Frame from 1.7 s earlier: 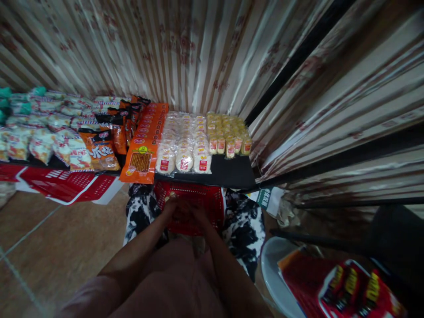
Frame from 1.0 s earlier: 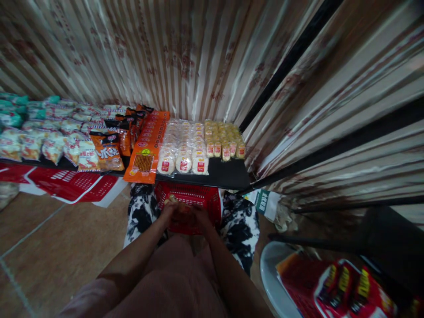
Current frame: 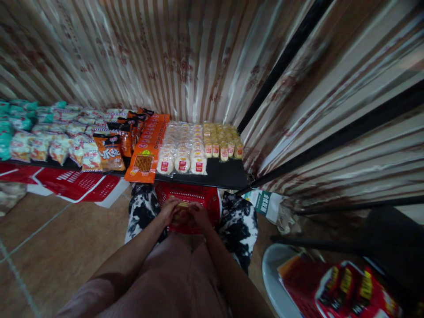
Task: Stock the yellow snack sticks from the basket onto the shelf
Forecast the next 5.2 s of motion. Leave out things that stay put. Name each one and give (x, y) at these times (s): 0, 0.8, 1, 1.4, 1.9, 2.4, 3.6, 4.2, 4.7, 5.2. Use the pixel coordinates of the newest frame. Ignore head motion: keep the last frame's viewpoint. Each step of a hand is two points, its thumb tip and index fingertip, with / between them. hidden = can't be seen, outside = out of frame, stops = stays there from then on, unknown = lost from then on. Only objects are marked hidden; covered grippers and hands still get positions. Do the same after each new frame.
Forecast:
yellow wrapped snack stick: (184, 204) (186, 204) (187, 203) (191, 203) (196, 200) (201, 194) (221, 179) (228, 170) (233, 164) (234, 157)
left hand: (181, 201)/(178, 201) (183, 201)/(182, 198) (185, 201)/(183, 199) (191, 198)/(189, 198) (198, 196)/(195, 193) (202, 191)/(202, 188) (220, 178)/(217, 174) (226, 177)/(228, 171) (232, 172)/(236, 169) (236, 167)/(238, 162)
right hand: (189, 209)/(189, 207) (193, 209)/(191, 207) (194, 208)/(192, 207) (197, 209)/(197, 206) (201, 206)/(201, 205) (206, 200)/(205, 199) (224, 187)/(227, 180) (230, 178)/(233, 171) (234, 173)/(238, 164) (235, 166)/(240, 158)

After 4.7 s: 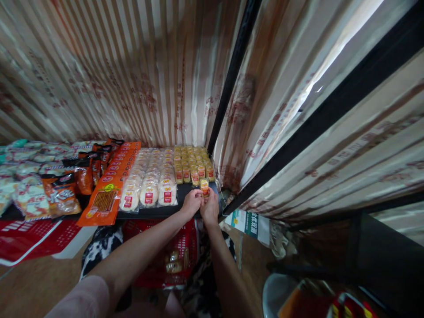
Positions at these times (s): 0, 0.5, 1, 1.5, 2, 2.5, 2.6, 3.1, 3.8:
yellow wrapped snack stick: (205, 187) (207, 179) (205, 177) stops
left hand: (200, 199)/(205, 194) (205, 192)/(208, 185) (205, 189)/(205, 181) (207, 189)/(205, 179) (204, 189)/(206, 179) (205, 190)/(210, 183) (207, 191)/(213, 184) (204, 191)/(210, 187) (192, 221)/(198, 218)
right hand: (204, 198)/(208, 188) (205, 191)/(210, 180) (205, 189)/(209, 178) (206, 190)/(209, 178) (206, 189)/(205, 179) (205, 189)/(204, 181) (205, 189)/(204, 182) (207, 189)/(206, 182) (195, 211)/(188, 203)

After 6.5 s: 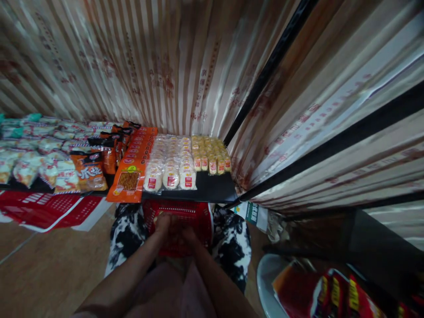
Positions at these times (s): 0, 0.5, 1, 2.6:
yellow wrapped snack stick: hidden (176, 219) (183, 220) (203, 204)

